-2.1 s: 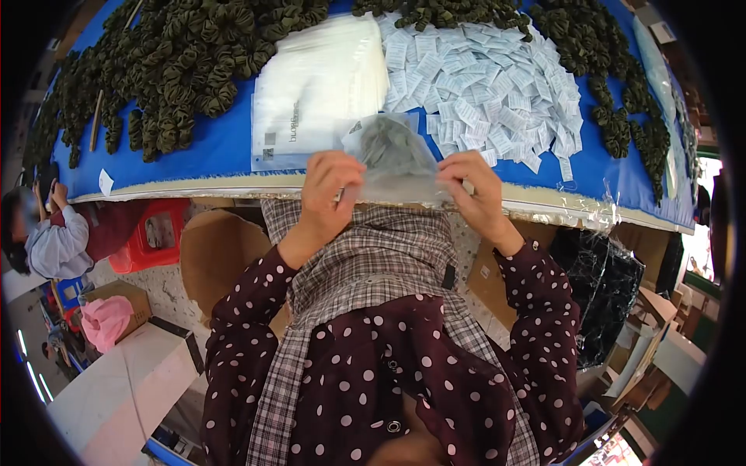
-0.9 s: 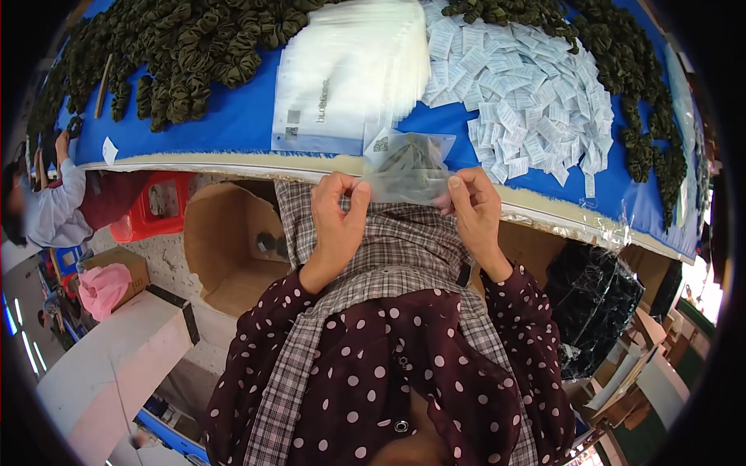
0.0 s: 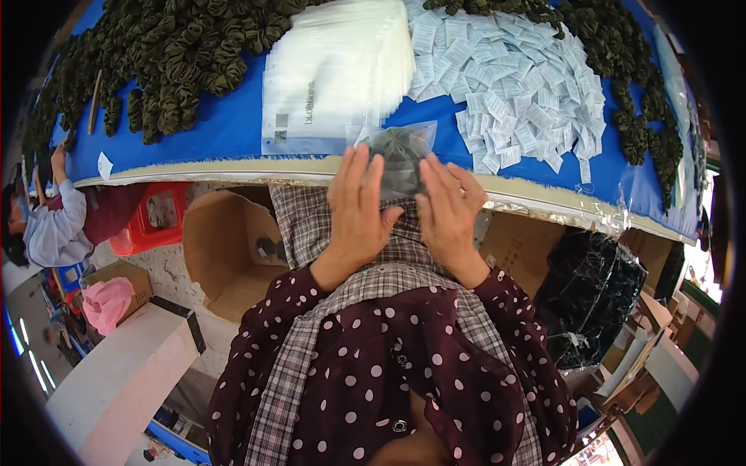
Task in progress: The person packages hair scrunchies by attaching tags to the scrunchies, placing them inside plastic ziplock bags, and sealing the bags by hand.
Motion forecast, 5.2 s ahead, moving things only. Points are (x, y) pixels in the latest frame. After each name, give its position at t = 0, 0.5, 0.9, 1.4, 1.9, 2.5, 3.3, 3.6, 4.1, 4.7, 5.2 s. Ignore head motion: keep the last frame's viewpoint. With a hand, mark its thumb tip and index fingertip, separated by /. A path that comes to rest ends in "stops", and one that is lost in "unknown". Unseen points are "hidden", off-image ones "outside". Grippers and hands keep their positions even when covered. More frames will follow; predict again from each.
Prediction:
frosted plastic bag with scrunchie: (400, 160) (408, 148) (277, 238) hidden hidden hidden hidden hidden hidden hidden hidden
large dark green scrunchie: hidden hidden hidden hidden outside (385, 94) (429, 159) (434, 142) (384, 123) (369, 140) (359, 160)
small pale blue tag packet: hidden hidden hidden (436, 75) outside (390, 83) (430, 151) (439, 130) (390, 115) (369, 132) (349, 149)
frosted plastic bag: hidden hidden hidden hidden hidden hidden hidden (322, 102) (306, 99) (317, 102) (311, 104)
left hand: (396, 197)/(372, 162) (419, 209)/(381, 155) (264, 253)/(249, 204) (303, 27)/outside outside (374, 80)/(381, 64) (382, 171)/(376, 134) (349, 169)/(351, 143) (336, 137)/(335, 131) (350, 143)/(347, 141) (341, 154)/(339, 142)
right hand: (431, 186)/(437, 166) (418, 166)/(426, 149) (403, 115)/(400, 103) (430, 74)/(435, 64) outside (399, 87)/(398, 74) (439, 157)/(443, 139) (442, 134)/(448, 116) (397, 118)/(404, 101) (367, 136)/(373, 84) (356, 158)/(351, 99)

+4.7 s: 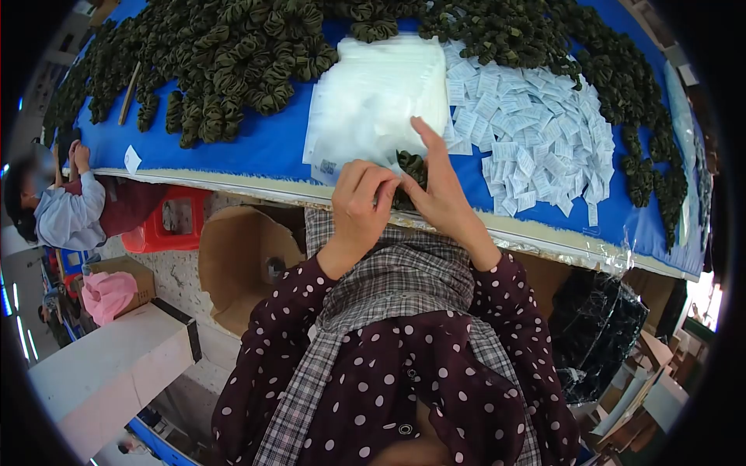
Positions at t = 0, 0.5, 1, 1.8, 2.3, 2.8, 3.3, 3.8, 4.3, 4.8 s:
large dark green scrunchie: (408, 178) (396, 195) (425, 184) (453, 166) (450, 172) (451, 176) (449, 181) (453, 179) (437, 186) (438, 188)
small pale blue tag packet: (406, 170) (389, 184) (438, 181) (458, 159) (457, 165) (455, 172) (451, 178) (445, 180) (439, 183) (440, 190)
frosted plastic bag: (364, 137) (358, 138) (412, 154) (452, 171) (447, 189) (451, 189) (448, 196) (451, 197) (437, 191) (436, 196)
left hand: (390, 179)/(388, 177) (379, 187)/(379, 176) (404, 204)/(389, 169) (424, 208)/(414, 164) (417, 225)/(408, 198) (416, 224)/(417, 222) (406, 227)/(405, 216) (411, 214)/(419, 213) (402, 216)/(401, 213) (400, 218)/(393, 212)
right hand: (405, 173)/(417, 127) (393, 193)/(395, 139) (438, 189)/(465, 150) (473, 198)/(489, 176) (457, 215)/(459, 192) (425, 238)/(425, 236) (618, 265)/(617, 259) (488, 224)/(484, 220) (478, 219)/(481, 214) (468, 215)/(469, 214)

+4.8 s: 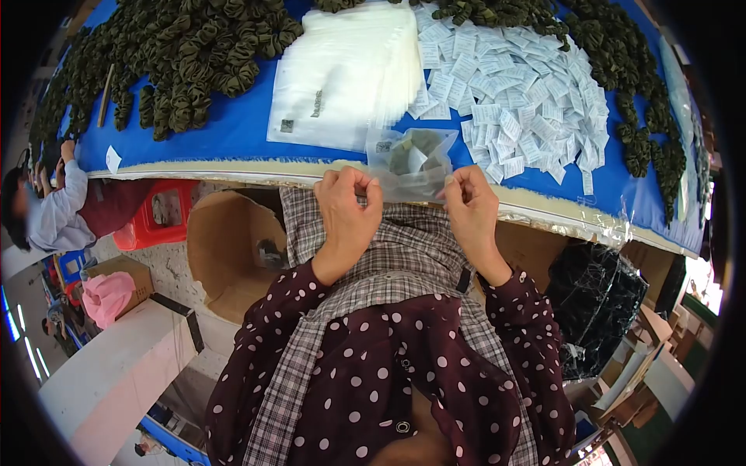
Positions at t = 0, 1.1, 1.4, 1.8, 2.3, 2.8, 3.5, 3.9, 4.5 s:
large dark green scrunchie: (414, 156) (300, 195) hidden hidden hidden hidden hidden hidden hidden
frosted plastic bag: (411, 164) (301, 194) hidden hidden hidden hidden hidden hidden hidden
thin dark green scrunchie: hidden hidden hidden outside (420, 65) (374, 138) (432, 117) (394, 152) hidden
small pale blue tag packet: hidden hidden hidden hidden (452, 83) (448, 97) (443, 115) (389, 140) (411, 110)
large dark green scrunchie: hidden hidden hidden hidden hidden hidden outside (365, 136) (394, 110)
left hand: (374, 190)/(366, 185) (296, 232)/(283, 184) (261, 185)/(256, 155) (408, 5)/outside (410, 41)/(410, 47) (383, 128)/(377, 123) outside (370, 149)/(363, 117) (353, 123)/(347, 106)
right hand: (448, 184)/(450, 182) (406, 178)/(404, 153) (418, 97)/(423, 85) (441, 104)/(447, 96) (457, 87)/(461, 84) (395, 134)/(391, 116) (445, 116)/(444, 99) (407, 135)/(406, 111) (408, 114)/(406, 96)

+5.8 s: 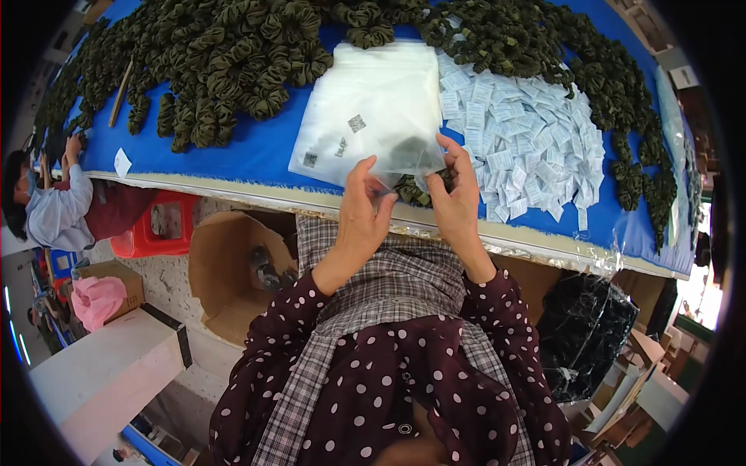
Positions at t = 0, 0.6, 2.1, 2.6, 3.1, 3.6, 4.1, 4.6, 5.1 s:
large dark green scrunchie: (418, 172) (453, 179) (446, 167) (446, 179) (446, 190) (443, 189) (440, 192) (447, 187) (440, 189)
frosted plastic bag: (393, 143) (442, 160) (448, 181) (436, 189) (452, 202) (450, 205) (446, 212) (455, 205) (447, 201)
left hand: (386, 195)/(378, 163) (427, 219)/(426, 180) (420, 215)/(410, 185) (422, 224)/(407, 191) (407, 235)/(408, 223) (413, 233)/(410, 228) (392, 233)/(392, 222) (409, 206)/(413, 204) (403, 208)/(396, 206)
right hand: (428, 178)/(433, 141) (468, 189)/(479, 157) (459, 189)/(473, 171) (435, 194)/(440, 147) (436, 242)/(435, 229) (414, 248)/(414, 247) (608, 279)/(608, 278) (484, 221)/(482, 216) (481, 221)/(481, 219)

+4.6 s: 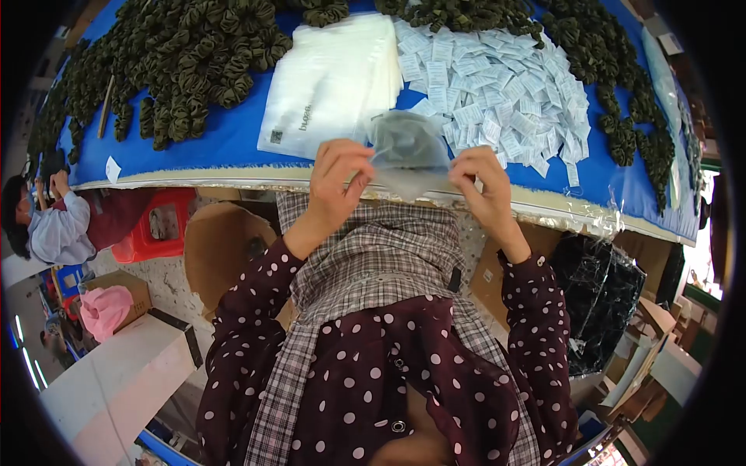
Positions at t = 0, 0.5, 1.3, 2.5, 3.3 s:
small pale blue tag packet: hidden hidden hidden (416, 111) (464, 71)
left hand: (370, 167)/(371, 163) (364, 169)/(357, 168) (369, 178)/(360, 162) (228, 165)/(224, 140) (387, 8)/outside
right hand: (453, 176)/(449, 170) (450, 176)/(451, 174) (441, 181)/(444, 171) (424, 113)/(411, 97) (447, 75)/(450, 71)

